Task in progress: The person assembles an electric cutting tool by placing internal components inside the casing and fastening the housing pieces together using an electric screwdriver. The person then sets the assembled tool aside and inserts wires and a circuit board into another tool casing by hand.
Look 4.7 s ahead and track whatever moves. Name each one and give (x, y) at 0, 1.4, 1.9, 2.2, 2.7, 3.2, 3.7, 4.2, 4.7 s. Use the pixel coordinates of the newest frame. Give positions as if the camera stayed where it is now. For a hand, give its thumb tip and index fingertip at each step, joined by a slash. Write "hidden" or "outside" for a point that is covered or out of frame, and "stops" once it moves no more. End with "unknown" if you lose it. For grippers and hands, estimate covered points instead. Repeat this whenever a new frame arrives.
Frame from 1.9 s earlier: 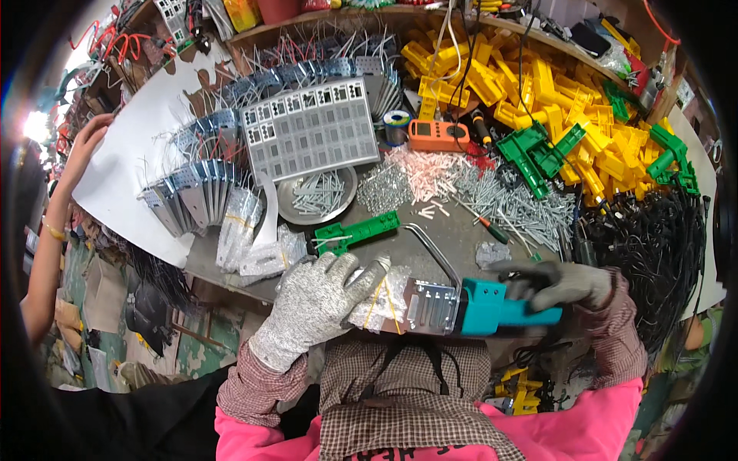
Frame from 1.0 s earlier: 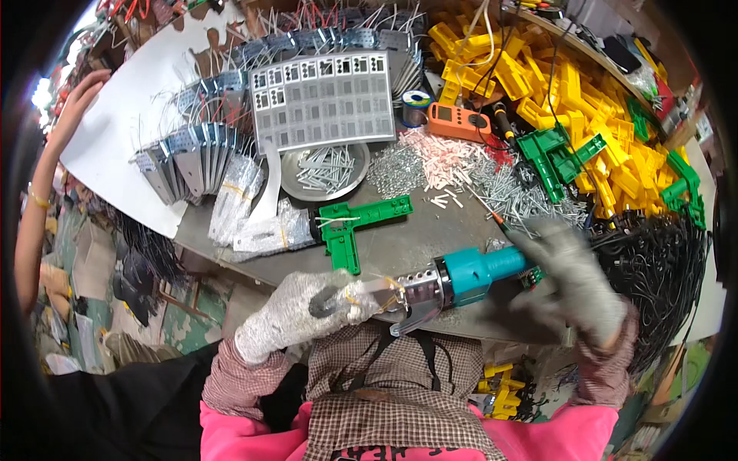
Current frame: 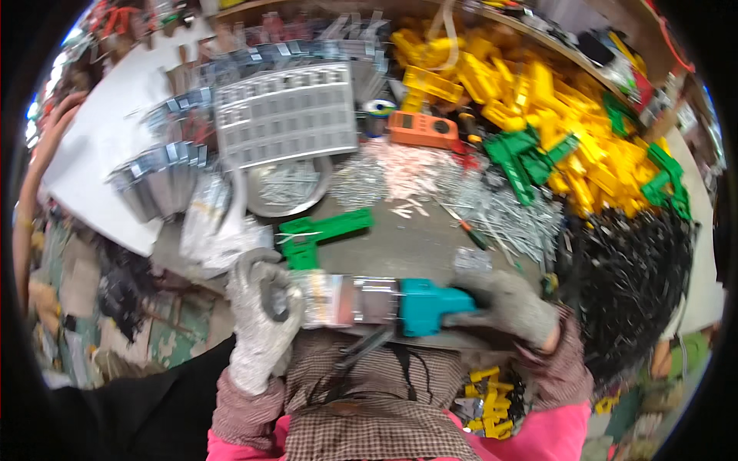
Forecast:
teal electric cutting tool with bubble-wrapped blade: (399, 305) (365, 297) (369, 303) (367, 291) (369, 292) (371, 296) (369, 296) (400, 313) (397, 302)
dark electric screwdriver: hidden (585, 269) (583, 257) (609, 238) (571, 285) (577, 288) (568, 278) (554, 332) (499, 350)
green circuit board with white switch: (549, 284) (549, 284) (483, 274) (479, 243) stops
left hand: (300, 292)/(290, 274) (441, 323)/(473, 282) (440, 340)/(462, 308) (454, 321)/(469, 283) (459, 316)/(478, 278) (469, 319)/(481, 281) (460, 318)/(470, 288) (398, 315)/(386, 300) (396, 311)/(390, 289)
right hand: (446, 325)/(444, 286) (637, 265)/(601, 206) (634, 284)/(599, 194) (662, 273)/(633, 183) (606, 301)/(557, 257) (609, 319)/(570, 260) (583, 297)/(541, 250) (596, 366)/(571, 285) (449, 349)/(417, 330)

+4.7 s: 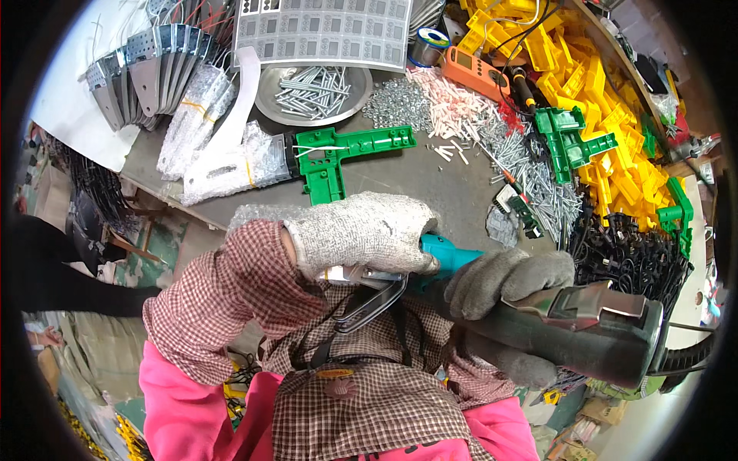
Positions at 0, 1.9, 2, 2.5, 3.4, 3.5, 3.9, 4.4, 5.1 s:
teal electric cutting tool with bubble-wrapped blade: (429, 256) (429, 268) (432, 266) (413, 264) (394, 270) stops
dark electric screwdriver: (553, 331) (566, 217) (568, 206) (555, 240) (546, 255) (541, 253) (540, 247) (540, 249) (548, 280)
left hand: (432, 267)/(419, 238) (421, 281)/(431, 229) (423, 278)/(433, 231) (406, 300)/(402, 237) (374, 317)/(386, 243) (374, 316)/(386, 243) (375, 317)/(387, 243) (378, 316)/(397, 239) (375, 313)/(395, 235)
right hand: (536, 329)/(493, 301) (579, 280)/(529, 168) (577, 284)/(526, 169) (613, 241)/(602, 206) (579, 254)/(577, 233) (577, 252)/(574, 230) (570, 245)/(562, 227) (562, 245)/(556, 234) (576, 279)/(579, 255)

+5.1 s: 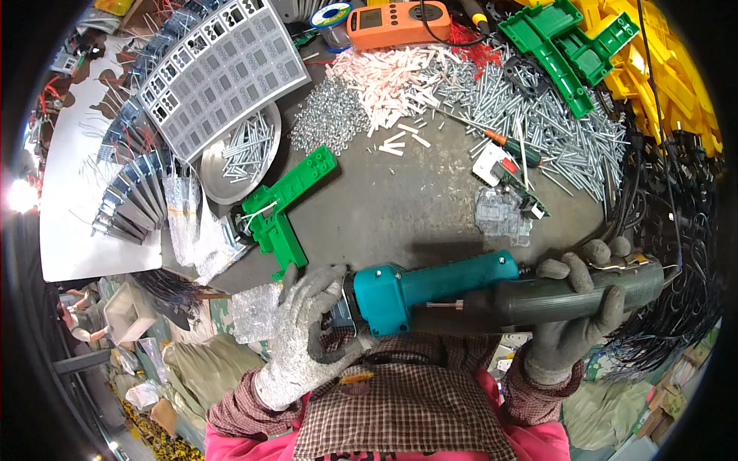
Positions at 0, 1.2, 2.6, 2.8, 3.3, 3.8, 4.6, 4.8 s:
dark electric screwdriver: (565, 295) (550, 284) (643, 208) (638, 271) stops
small screwdriver with orange and green handle: (498, 138) (498, 138) (498, 138) (498, 138) (498, 138) (498, 138) (498, 138) (490, 160)
left hand: (367, 342)/(344, 278) (371, 337)/(343, 279) (351, 327)/(344, 282) (354, 327)/(345, 278) (355, 327)/(343, 281) (353, 323)/(344, 281) (354, 326)/(345, 275) (356, 328)/(343, 271)
right hand: (612, 286)/(623, 235) (596, 267)/(592, 244) (616, 265)/(623, 233) (432, 279)/(414, 266) (431, 294)/(412, 278) (432, 328)/(415, 310) (554, 105)/(544, 93) (503, 138)/(505, 130)

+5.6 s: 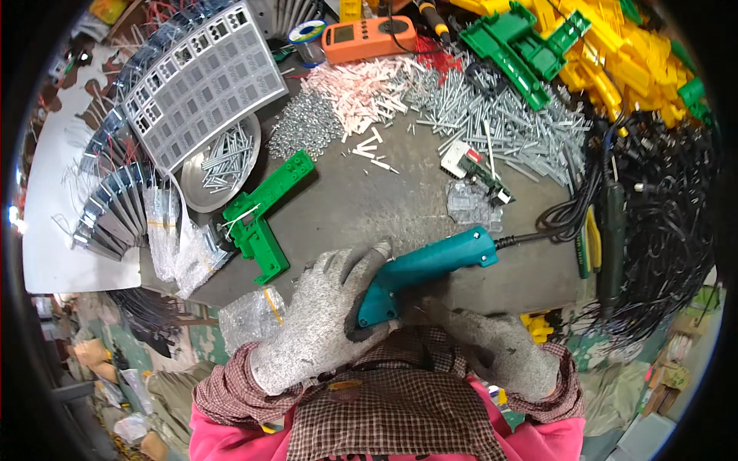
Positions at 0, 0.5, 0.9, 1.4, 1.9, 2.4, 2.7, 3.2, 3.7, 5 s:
small screwdriver with orange and green handle: (422, 248) (398, 304) (395, 303) (392, 302) (389, 301) (393, 310) (417, 294) (421, 292) (445, 291) (412, 240)
left hand: (390, 325)/(383, 241) (378, 326)/(378, 244) (380, 324)/(379, 241) (382, 320)/(375, 238) (390, 316)/(372, 232) (402, 315)/(377, 225) (404, 312)/(379, 225) (401, 311)/(380, 223) (396, 317)/(382, 230) (382, 320)/(356, 238)
right hand: (462, 337)/(436, 302) (442, 335)/(419, 293) (415, 354)/(397, 308) (405, 336)/(403, 299) (404, 310)/(394, 293) (408, 315)/(403, 300) (415, 308)/(414, 284) (435, 294)/(439, 277) (457, 290)/(457, 270) (410, 265)/(405, 239)

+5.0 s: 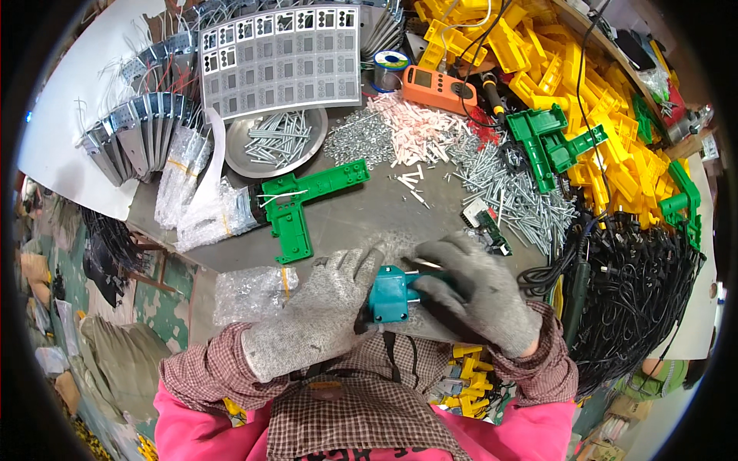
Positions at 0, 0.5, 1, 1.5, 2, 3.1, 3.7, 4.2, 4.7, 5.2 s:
teal electric cutting tool with bubble-wrapped blade: (384, 294) (389, 298) (383, 301) (393, 313) (396, 314) (395, 310) (395, 309) (398, 317) (397, 316) (394, 309)
small screwdriver with orange and green handle: (427, 264) (437, 294) (470, 218) (470, 186) stops
left hand: (381, 325)/(387, 248) (379, 333)/(391, 261) (376, 341)/(385, 264) (368, 349)/(395, 278) (373, 353)/(397, 275) (371, 347)/(396, 270) (371, 348)/(396, 269) (373, 355)/(394, 284) (373, 355)/(397, 276) (375, 348)/(392, 272)
right hand: (428, 281)/(429, 260) (429, 291)/(421, 274) (483, 227)/(483, 208) (445, 323)/(445, 278) (452, 325)/(445, 285) (448, 316)/(448, 283) (449, 319)/(448, 284) (452, 322)/(447, 286) (449, 311)/(446, 290) (453, 279)/(448, 270)

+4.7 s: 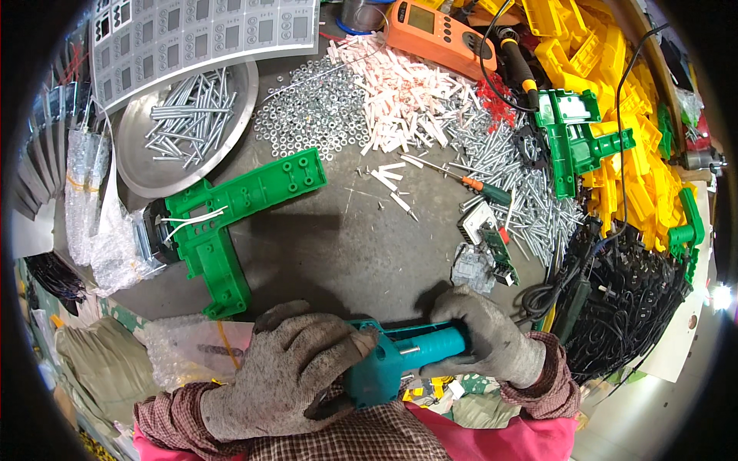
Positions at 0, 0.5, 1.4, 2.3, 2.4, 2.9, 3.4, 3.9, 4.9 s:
teal electric cutting tool with bubble-wrapped blade: (374, 368) (369, 358) (408, 330) (403, 332) (400, 331) (421, 326) (432, 323) (432, 325) (443, 324)
dark electric screwdriver: (574, 311) (574, 311) (574, 311) (617, 356) (624, 359) (602, 359) (595, 364) (592, 371) (615, 386)
left hand: (347, 408)/(374, 337) (348, 398)/(367, 328) (369, 372)/(382, 291) (403, 350)/(404, 310) (400, 352)/(398, 313) (401, 356)/(417, 296) (406, 355)/(420, 306) (413, 351)/(423, 306) (422, 352)/(424, 320)
right hand: (435, 350)/(434, 327) (442, 311)/(437, 298) (420, 299)/(426, 295) (635, 389)/(656, 330) (658, 393)/(683, 331) (636, 394)/(658, 357) (625, 396)/(638, 369) (621, 397)/(621, 379) (619, 404)/(618, 380)

